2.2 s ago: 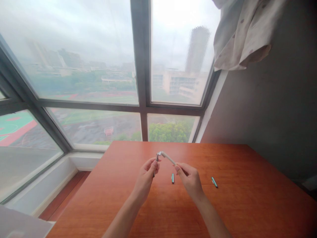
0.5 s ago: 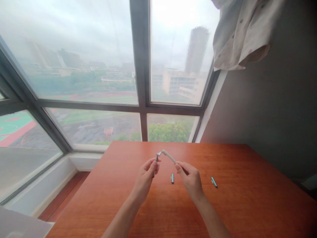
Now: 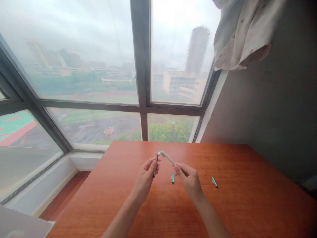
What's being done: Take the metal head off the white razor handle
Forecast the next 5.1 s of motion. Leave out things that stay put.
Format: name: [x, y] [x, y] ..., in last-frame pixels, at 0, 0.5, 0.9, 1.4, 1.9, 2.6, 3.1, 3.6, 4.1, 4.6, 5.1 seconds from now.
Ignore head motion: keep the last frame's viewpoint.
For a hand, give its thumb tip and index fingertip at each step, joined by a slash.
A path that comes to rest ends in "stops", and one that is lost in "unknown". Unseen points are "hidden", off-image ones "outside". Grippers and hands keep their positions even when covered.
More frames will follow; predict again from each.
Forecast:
right hand: [176, 167]/[171, 167] [176, 167]/[172, 167] [175, 167]/[171, 168] [176, 167]/[171, 167] [175, 168]/[171, 170] [175, 168]/[171, 169] [176, 167]/[172, 167] [177, 167]/[173, 169] [181, 166]/[177, 166] stops

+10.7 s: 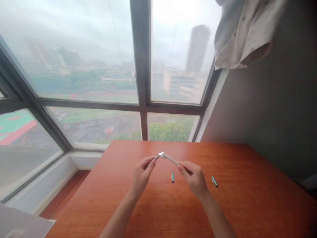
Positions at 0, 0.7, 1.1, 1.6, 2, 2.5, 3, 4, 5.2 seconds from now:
metal razor handle: [154, 159] [153, 159] [156, 162] [158, 166] [157, 166] [158, 166] [159, 166] [159, 165] [156, 163]
left hand: [156, 161]/[158, 158] [155, 161]/[157, 158] [157, 161]/[162, 160] [160, 162]/[165, 162] [159, 161]/[165, 163] [160, 161]/[165, 163] [160, 162]/[165, 163] [161, 163]/[164, 163] [159, 162]/[161, 162]

